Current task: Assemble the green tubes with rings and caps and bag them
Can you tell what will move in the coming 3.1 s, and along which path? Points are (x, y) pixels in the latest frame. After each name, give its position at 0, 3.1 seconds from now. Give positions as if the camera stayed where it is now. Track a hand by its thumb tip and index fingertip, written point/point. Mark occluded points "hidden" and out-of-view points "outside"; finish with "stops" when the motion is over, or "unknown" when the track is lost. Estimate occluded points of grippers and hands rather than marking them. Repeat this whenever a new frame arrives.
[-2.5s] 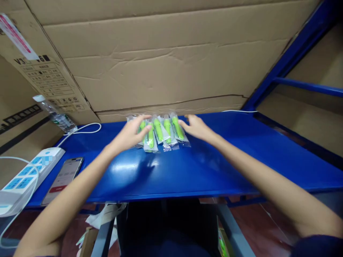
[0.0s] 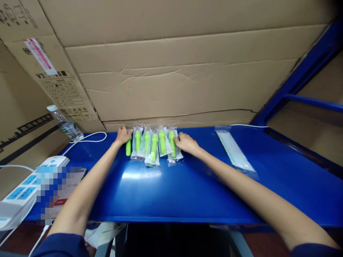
green tube with clear cap: (128, 144) (112, 147)
green tube with clear cap: (172, 142) (129, 143)
green tube with clear cap: (154, 146) (158, 139)
clear plastic bag: (153, 150) (157, 142)
left hand: (131, 129)/(128, 127) (177, 159)/(175, 149)

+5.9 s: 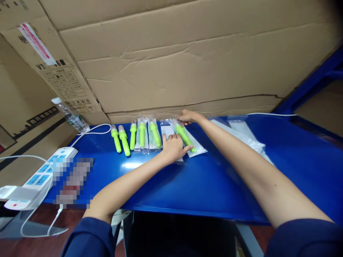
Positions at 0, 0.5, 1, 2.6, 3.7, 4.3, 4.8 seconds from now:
green tube with clear cap: (184, 136) hidden hidden (122, 134) (113, 130) stops
green tube with clear cap: (155, 133) (155, 133) (155, 133) (155, 133) (168, 141) (179, 131) (204, 89)
clear plastic bag: (169, 138) (174, 143) (173, 145) (181, 142) (202, 142) stops
clear plastic bag: (189, 139) (198, 145) (202, 146) (206, 139) (224, 142) stops
clear plastic bag: (155, 136) (155, 136) (155, 136) (155, 136) (163, 147) (166, 143) (177, 142)
left hand: (193, 143)/(179, 137) (194, 154)/(191, 139) (195, 151)/(196, 140) (131, 132)/(127, 134) (168, 147)/(167, 137) (168, 148)/(166, 136) (173, 130)/(165, 125)

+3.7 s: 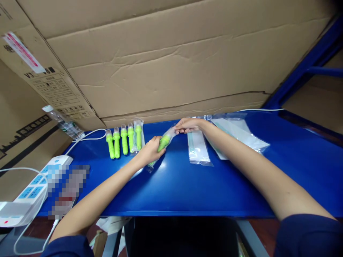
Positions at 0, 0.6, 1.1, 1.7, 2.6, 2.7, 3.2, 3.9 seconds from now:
green tube with clear cap: (163, 143) (174, 133) (195, 90) (126, 130) (120, 135) (121, 134) (127, 140) (127, 140)
green tube: (139, 137) (139, 137) (139, 137) (139, 137) (140, 141) (140, 143) (150, 148) (159, 140)
clear plastic bag: (160, 149) (163, 145) (173, 144) (177, 146) stops
clear plastic bag: (139, 137) (139, 137) (139, 137) (139, 137) (138, 145) (138, 148) (148, 161) (145, 158)
clear plastic cap: (138, 125) (138, 125) (138, 125) (138, 125) (140, 127) (142, 129) (155, 135) (168, 128)
left hand: (165, 149)/(164, 139) (164, 150)/(163, 137) (168, 132)/(160, 127) (130, 133)/(126, 123) (122, 142)/(119, 127) (123, 142)/(120, 129) (156, 147)/(149, 139) (158, 145)/(160, 131)
right hand: (172, 130)/(177, 134) (185, 116)/(185, 122) (223, 72)/(215, 80) (158, 122)/(159, 126) (138, 130)/(143, 130) (139, 132)/(146, 132) (152, 130)/(155, 132) (169, 122)/(168, 128)

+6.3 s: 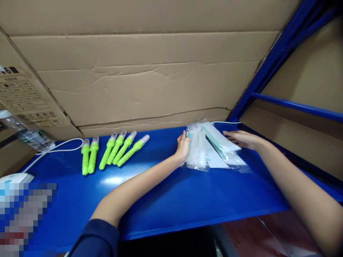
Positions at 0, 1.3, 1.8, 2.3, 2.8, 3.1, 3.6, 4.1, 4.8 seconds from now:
green tube with clear cap: (124, 148) (124, 148) (124, 148) (124, 148) (126, 145) (119, 146) (119, 160) stops
green tube: (133, 151) (133, 151) (133, 151) (133, 151) (131, 155) (137, 155) (161, 125) (155, 136) (150, 138)
clear plastic bag: (220, 139) (213, 157) (207, 155) (215, 143) stops
clear plastic bag: (226, 150) (214, 156) (210, 157) (219, 146) stops
clear plastic bag: (203, 148) (209, 154) (209, 155) (218, 146) stops
clear plastic bag: (214, 153) (217, 158) (215, 157) (225, 149) stops
clear plastic bag: (197, 148) (206, 150) (203, 151) (214, 142) stops
clear plastic bag: (194, 148) (202, 148) (197, 148) (207, 140) stops
clear plastic cap: (145, 139) (145, 139) (145, 139) (145, 139) (142, 139) (145, 140) (152, 138) (141, 140) (137, 139)
left hand: (189, 139)/(184, 132) (171, 146)/(176, 145) (197, 163)/(198, 157) (131, 156)/(132, 144) (128, 152)/(129, 147) (123, 156)/(124, 152) (160, 141)/(156, 141) (149, 141)/(143, 141) (142, 136)/(136, 140)
right hand: (221, 134)/(221, 135) (203, 145)/(209, 145) (195, 141)/(199, 136) (200, 115)/(210, 108) (141, 151)/(133, 148) (143, 151)/(139, 152) (156, 126)/(162, 129) (164, 126)/(166, 130) (160, 133)/(162, 132)

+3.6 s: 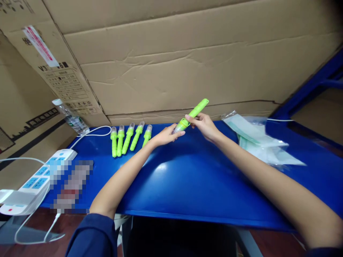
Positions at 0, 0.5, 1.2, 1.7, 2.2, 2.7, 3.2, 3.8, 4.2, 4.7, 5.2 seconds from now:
green tube: (193, 114) (185, 125) (179, 128) (195, 118) (213, 108) (203, 112) (200, 115) (186, 128) (182, 127) (182, 126) (178, 125)
clear plastic cap: (177, 129) (166, 131) (162, 129) (163, 125) (178, 116) (162, 124) (160, 122) stops
small white insert: hidden hidden hidden (167, 129) (176, 122) stops
left hand: (186, 132)/(181, 133) (175, 132)/(167, 131) (167, 126)/(160, 130) (166, 129)/(163, 121) (177, 123)/(178, 113) (166, 128)/(165, 116) (183, 124)/(179, 111) (177, 130)/(179, 128) (166, 126)/(168, 124) (165, 125)/(164, 126) (171, 130)/(171, 122)
right hand: (184, 117)/(189, 120) (192, 117)/(193, 122) (186, 124)/(188, 124) (202, 113)/(204, 114) (223, 105)/(223, 108) (214, 108)/(215, 110) (210, 111)/(211, 113) (192, 119)/(194, 123) (185, 122)/(193, 126) stops

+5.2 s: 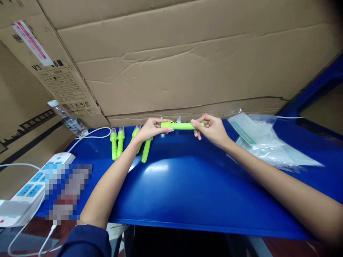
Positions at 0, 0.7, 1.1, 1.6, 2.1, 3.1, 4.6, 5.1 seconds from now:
green tube with clear cap: (146, 148) (146, 148) (146, 148) (146, 148) (146, 148) (153, 166) (168, 130) (163, 119)
green tube: (183, 126) (182, 128) (178, 128) (190, 127) (210, 125) (219, 131) stops
green ring: hidden (166, 130) (167, 128) (168, 124) (169, 137) (165, 139) stops
left hand: (175, 131)/(174, 121) (168, 132)/(170, 127) (163, 125)/(163, 127) (166, 129)/(166, 131) (167, 140)/(165, 143) (156, 143)/(154, 140) (156, 125)/(152, 134) unknown
right hand: (191, 122)/(198, 125) (189, 124)/(198, 128) (181, 131)/(191, 133) (198, 131)/(204, 129) (214, 125)/(222, 126) unknown

